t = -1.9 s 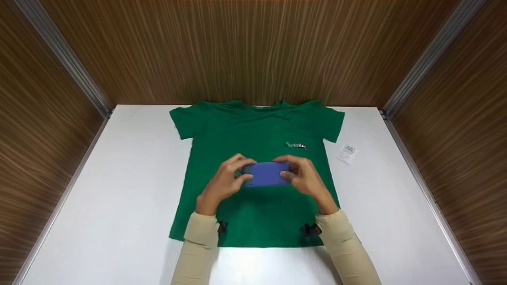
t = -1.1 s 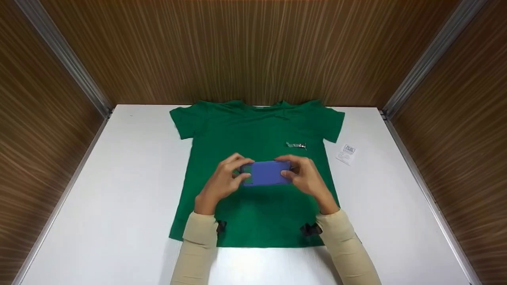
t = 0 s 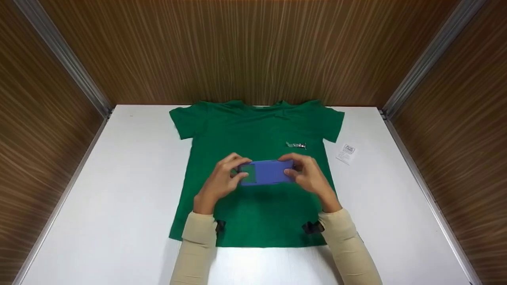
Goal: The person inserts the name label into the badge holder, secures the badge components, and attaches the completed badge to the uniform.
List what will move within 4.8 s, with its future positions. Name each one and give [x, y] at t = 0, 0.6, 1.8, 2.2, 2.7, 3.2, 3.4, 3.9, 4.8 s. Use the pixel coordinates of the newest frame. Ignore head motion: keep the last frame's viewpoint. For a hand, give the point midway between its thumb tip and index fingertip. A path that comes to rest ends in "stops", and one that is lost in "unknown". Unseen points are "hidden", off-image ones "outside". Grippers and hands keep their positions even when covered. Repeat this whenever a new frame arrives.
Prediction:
blue badge holder frame with clear window: [257, 173] [256, 173] [245, 169] stops
solid blue badge cover: [275, 172] [276, 171] [286, 168] [289, 169] [293, 171] [294, 173] stops
left hand: [255, 166] [254, 166] [241, 162] stops
right hand: [286, 164] [287, 164] [296, 160] [299, 162] [304, 164] [304, 166] stops

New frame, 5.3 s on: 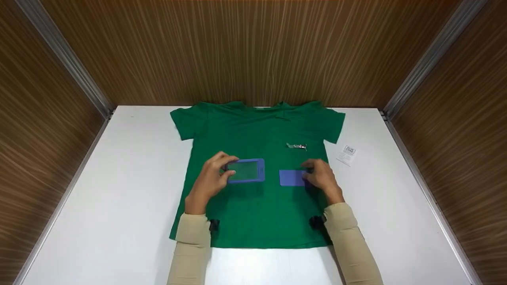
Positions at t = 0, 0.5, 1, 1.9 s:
right hand: [307, 168] [305, 164] [307, 161] [332, 150]

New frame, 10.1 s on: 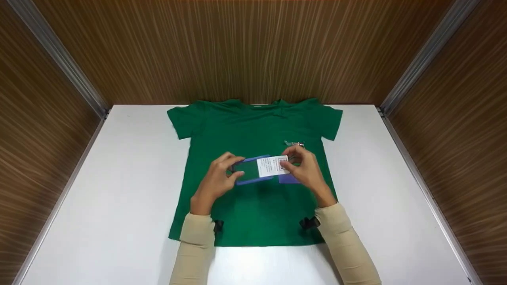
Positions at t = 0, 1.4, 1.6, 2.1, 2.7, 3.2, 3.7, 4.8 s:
white printed name label: [273, 165] [263, 172] [262, 173] [259, 174] [258, 174] [255, 172] [253, 171] [249, 169]
right hand: [286, 157] [275, 163] [274, 164] [271, 165] [271, 166] [284, 160] [304, 151] [302, 168]

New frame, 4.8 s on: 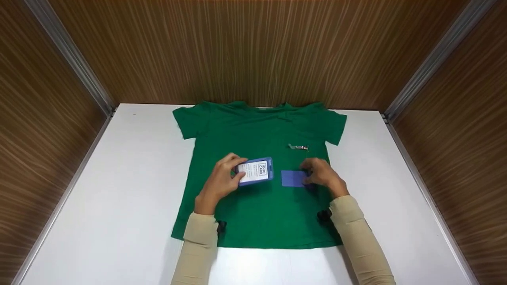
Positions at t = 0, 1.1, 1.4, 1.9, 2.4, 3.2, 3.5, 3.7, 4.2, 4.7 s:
solid blue badge cover: [298, 178] [299, 177] [300, 176] [299, 175] [298, 175] [298, 173] [298, 170] [296, 169] [293, 168] [287, 170]
right hand: [305, 172] [310, 171] [311, 169] [309, 168] [307, 167] [306, 163] [307, 161] [307, 160] [305, 159] [299, 161]

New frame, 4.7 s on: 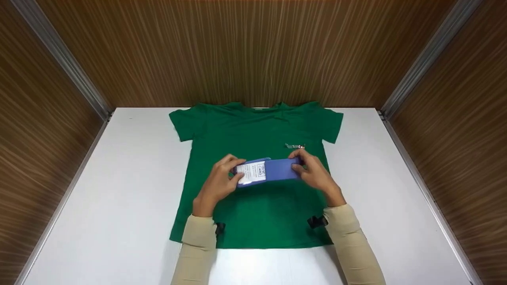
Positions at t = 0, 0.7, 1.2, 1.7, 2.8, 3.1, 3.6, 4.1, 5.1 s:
solid blue badge cover: [284, 169] [284, 169] [283, 169] [280, 172] [277, 173] [275, 174] [274, 175] [273, 174] [274, 168]
right hand: [295, 160] [295, 159] [293, 160] [291, 162] [287, 164] [286, 165] [284, 166] [284, 165] [288, 158]

